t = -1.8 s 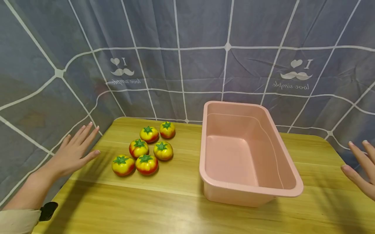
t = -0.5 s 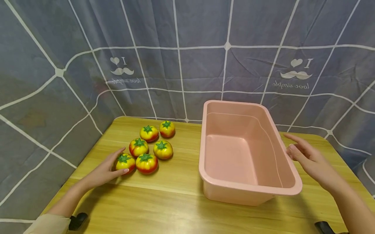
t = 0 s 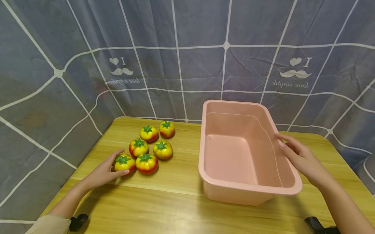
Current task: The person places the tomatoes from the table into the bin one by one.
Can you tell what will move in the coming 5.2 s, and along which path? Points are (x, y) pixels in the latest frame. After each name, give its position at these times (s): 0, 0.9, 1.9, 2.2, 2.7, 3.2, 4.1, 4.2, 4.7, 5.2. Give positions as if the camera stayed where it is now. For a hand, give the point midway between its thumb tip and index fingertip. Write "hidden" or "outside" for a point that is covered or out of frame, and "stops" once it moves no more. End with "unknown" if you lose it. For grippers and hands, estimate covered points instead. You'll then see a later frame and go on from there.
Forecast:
yellow-red tomato: (124, 165) (123, 149) (156, 128) (165, 127) (181, 128) (199, 130) (224, 136) (225, 139) (220, 172) (220, 172)
left hand: (124, 160) (123, 147) (156, 126) (166, 124) (183, 123) (200, 125) (228, 134) (230, 137) (224, 133) (172, 138)
right hand: (276, 140) (276, 131) stops

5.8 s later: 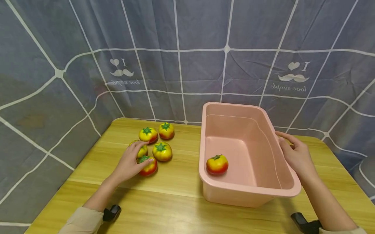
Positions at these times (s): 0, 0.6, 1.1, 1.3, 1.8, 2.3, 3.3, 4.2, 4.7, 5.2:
yellow-red tomato: (148, 166) (149, 167) (149, 166) (150, 166) (152, 168) (155, 164) (158, 156) (177, 137) (201, 132) (215, 136)
left hand: (148, 151) (151, 160) (152, 164) (152, 165) (155, 168) (157, 163) (159, 156) (179, 134) (204, 127) (218, 133)

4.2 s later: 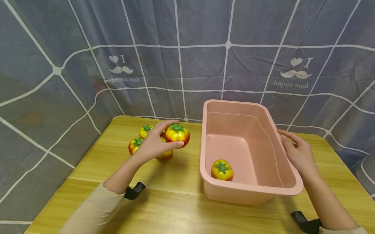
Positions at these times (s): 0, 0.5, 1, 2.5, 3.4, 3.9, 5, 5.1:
yellow-red tomato: (177, 135) (201, 130) (215, 135) (214, 151) stops
left hand: (179, 132) (204, 126) (218, 131) (218, 140) (151, 158) (140, 158) (133, 149) (133, 149)

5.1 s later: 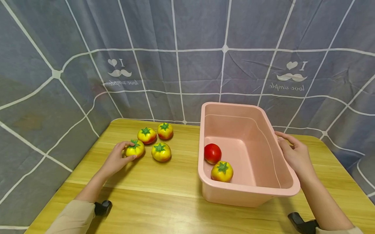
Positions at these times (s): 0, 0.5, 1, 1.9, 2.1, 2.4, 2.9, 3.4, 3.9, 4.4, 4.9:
yellow-red tomato: (135, 149) (136, 149) (137, 151) (137, 144) (139, 143) (143, 142) (150, 141) (154, 137) (170, 128) (198, 125) (224, 133)
left hand: (131, 151) (133, 151) (134, 153) (134, 144) (136, 142) (141, 141) (148, 139) (152, 136) (168, 128) (196, 123) (223, 131)

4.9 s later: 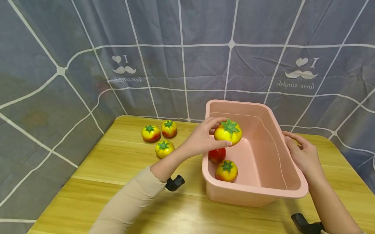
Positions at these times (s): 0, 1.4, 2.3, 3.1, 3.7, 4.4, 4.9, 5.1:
yellow-red tomato: (228, 133) (243, 160) stops
yellow-red tomato: (165, 149) (164, 150) (167, 138) (219, 130) (223, 150) stops
yellow-red tomato: (151, 133) (151, 133) (151, 133) (151, 133) (151, 133) (151, 133) (152, 128) (153, 120)
left hand: (227, 131) (163, 145) (167, 137) (217, 128) (200, 127) (148, 126) (149, 127) (151, 120)

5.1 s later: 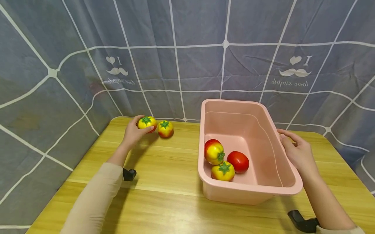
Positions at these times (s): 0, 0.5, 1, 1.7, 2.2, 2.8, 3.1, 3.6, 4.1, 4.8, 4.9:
yellow-red tomato: (147, 124) (171, 106) (206, 109) (235, 143) stops
yellow-red tomato: (165, 129) (165, 129) (165, 129) (165, 129) (167, 128) (168, 127) (168, 127) (170, 120) (174, 112) (191, 104) (192, 104)
left hand: (146, 121) (171, 103) (206, 105) (209, 113) (181, 117) (167, 126) (168, 126) (170, 119) (176, 110) (193, 102) (195, 102)

